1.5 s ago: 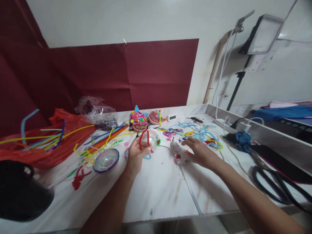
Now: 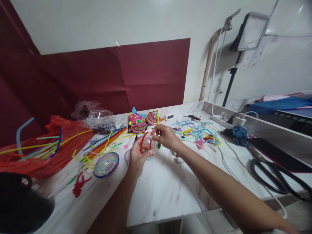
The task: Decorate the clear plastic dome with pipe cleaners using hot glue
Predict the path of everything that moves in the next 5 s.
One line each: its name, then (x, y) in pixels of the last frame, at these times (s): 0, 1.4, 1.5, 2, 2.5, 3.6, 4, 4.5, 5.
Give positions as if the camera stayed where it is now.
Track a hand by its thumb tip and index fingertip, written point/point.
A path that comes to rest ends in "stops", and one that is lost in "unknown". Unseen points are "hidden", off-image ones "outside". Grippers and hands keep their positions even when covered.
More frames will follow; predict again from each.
clear plastic dome with red trim: (151, 144) (147, 149) (147, 149) (147, 150) (150, 150) (154, 156) (155, 156) (149, 146) (144, 142)
left hand: (155, 150)/(147, 140) (146, 149)/(140, 150) (147, 148)/(139, 150) (139, 141)/(137, 153) unknown
right hand: (148, 137)/(153, 136) (142, 149)/(149, 140) (143, 149)/(149, 139) (143, 150)/(150, 138) (145, 148)/(150, 137) (151, 154)/(150, 138) (150, 153)/(150, 138) (158, 135)/(163, 134) (172, 145)/(173, 147)

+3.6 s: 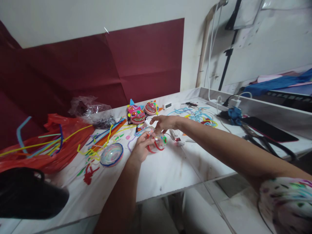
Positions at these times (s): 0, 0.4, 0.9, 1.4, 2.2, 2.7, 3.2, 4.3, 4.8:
clear plastic dome with red trim: (156, 141) (156, 141) (150, 134) (144, 131) (152, 133) (156, 132) stops
left hand: (157, 141)/(153, 135) (158, 141)/(152, 136) (145, 132)/(140, 130) (137, 134)/(136, 127) (143, 135)/(142, 127) (149, 135)/(147, 132) (153, 134)/(151, 132) (153, 135)/(152, 133) (147, 134)/(150, 131)
right hand: (152, 140)/(150, 126) (151, 139)/(150, 127) (157, 122)/(163, 121) (172, 130)/(173, 132) (160, 133)/(162, 131) (160, 137)/(163, 127) (161, 135)/(165, 126) (162, 134)/(167, 127) (166, 130)/(168, 127)

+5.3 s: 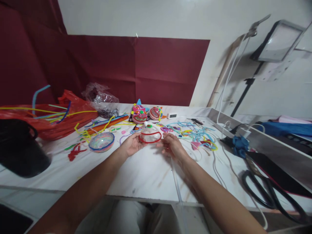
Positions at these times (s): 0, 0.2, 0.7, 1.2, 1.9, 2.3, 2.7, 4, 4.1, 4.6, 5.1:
left hand: (141, 134)/(146, 132) (141, 134)/(146, 132) (141, 135)/(145, 133) (142, 135)/(145, 133) (149, 136)/(147, 135) (151, 136)/(148, 136) (151, 136)/(149, 136) (152, 137)/(149, 137) (151, 136)/(149, 137) (147, 136)/(147, 135) (145, 135)/(145, 134)
right hand: (163, 137)/(163, 134) (163, 137)/(163, 134) (163, 138)/(164, 134) (163, 139)/(164, 134) (157, 139)/(165, 134) (158, 140)/(165, 134) (159, 141)/(166, 134) (158, 143)/(161, 137) (158, 142)/(160, 138) (154, 141)/(156, 139) (151, 140)/(155, 139)

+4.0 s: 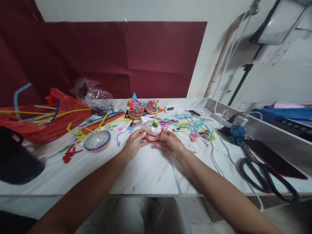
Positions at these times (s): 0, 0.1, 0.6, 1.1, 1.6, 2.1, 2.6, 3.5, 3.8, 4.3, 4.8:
left hand: (149, 132)/(146, 133) (148, 132)/(146, 132) (144, 132)/(144, 130) (142, 131)/(142, 130) (142, 130)/(141, 130) (140, 130)/(141, 130) stops
right hand: (155, 138)/(158, 132) (155, 138)/(157, 134) (151, 137)/(153, 134) (149, 135)/(152, 134) (149, 136)/(151, 135) (149, 136)/(151, 135) (148, 136)/(152, 135) (149, 135)/(151, 134) stops

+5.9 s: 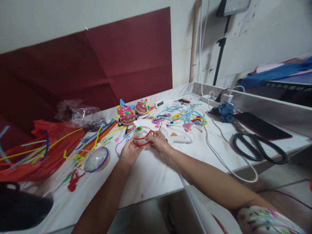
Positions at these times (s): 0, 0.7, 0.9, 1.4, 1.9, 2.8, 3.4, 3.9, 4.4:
clear plastic dome with red trim: (142, 136) (143, 136) (143, 136) (143, 136) (142, 134) (140, 135) (136, 133) stops
white hot glue gun: (175, 138) (175, 138) (175, 138) (175, 138) (175, 138) (175, 138) (175, 138) (164, 136) (165, 129)
left hand: (134, 138)/(137, 134) (134, 140)/(136, 133) (135, 138)/(137, 135) (134, 138)/(135, 132) (144, 140)/(139, 136) (144, 141)/(138, 136) (139, 138)/(132, 135) stops
right hand: (142, 139)/(149, 135) (143, 139)/(148, 137) (143, 139)/(148, 137) (143, 139)/(148, 137) (142, 140)/(148, 136) (138, 143)/(148, 137) (152, 139)/(153, 132) (177, 141)/(170, 138) (179, 137)/(171, 135)

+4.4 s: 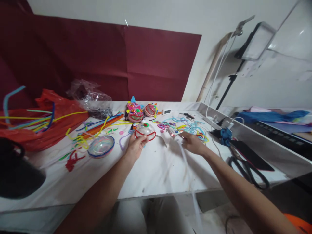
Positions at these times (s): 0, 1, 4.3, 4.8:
white hot glue gun: (175, 135) (169, 134) (158, 125) (160, 124)
right hand: (184, 145)/(176, 142) (179, 148)/(175, 150) (158, 140)/(161, 139) (160, 137)/(162, 136)

